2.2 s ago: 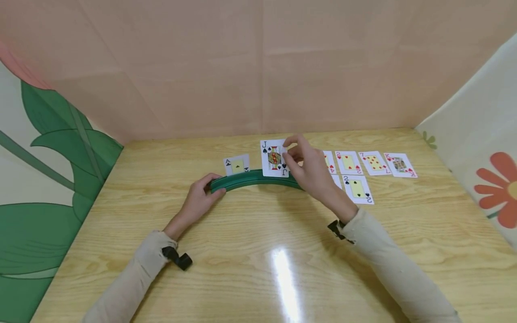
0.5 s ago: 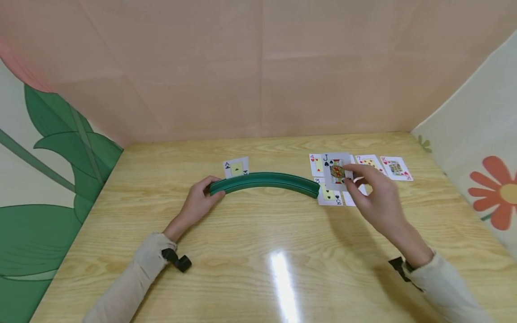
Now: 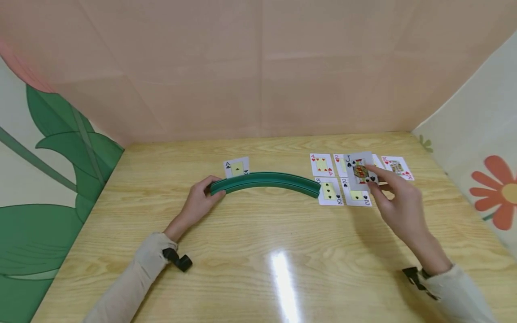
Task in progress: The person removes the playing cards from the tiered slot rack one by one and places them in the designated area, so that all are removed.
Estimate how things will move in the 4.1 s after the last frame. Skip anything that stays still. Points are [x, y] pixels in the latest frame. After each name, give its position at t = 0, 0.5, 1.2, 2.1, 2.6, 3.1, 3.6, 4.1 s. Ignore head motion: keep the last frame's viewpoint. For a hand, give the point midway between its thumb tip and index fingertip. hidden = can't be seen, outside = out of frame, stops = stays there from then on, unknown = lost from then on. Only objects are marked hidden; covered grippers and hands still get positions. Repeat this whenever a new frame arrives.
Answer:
jack of spades playing card: [361, 171] [374, 173] [380, 189] [384, 193] stops
right hand: [377, 176] [392, 180] [399, 193] [397, 198] [397, 199] [397, 200] [392, 195] [372, 182]

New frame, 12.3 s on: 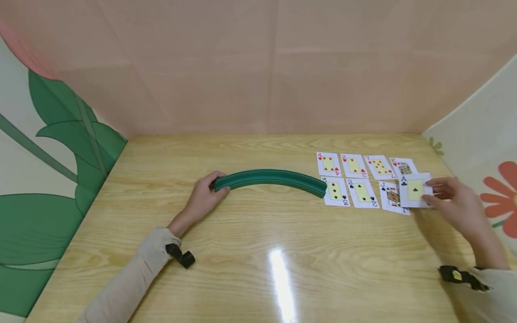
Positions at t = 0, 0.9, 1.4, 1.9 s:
black ace playing card: [416, 190] [428, 196] [424, 199] [423, 200]
right hand: [434, 190] [438, 199] [435, 203] [443, 191]

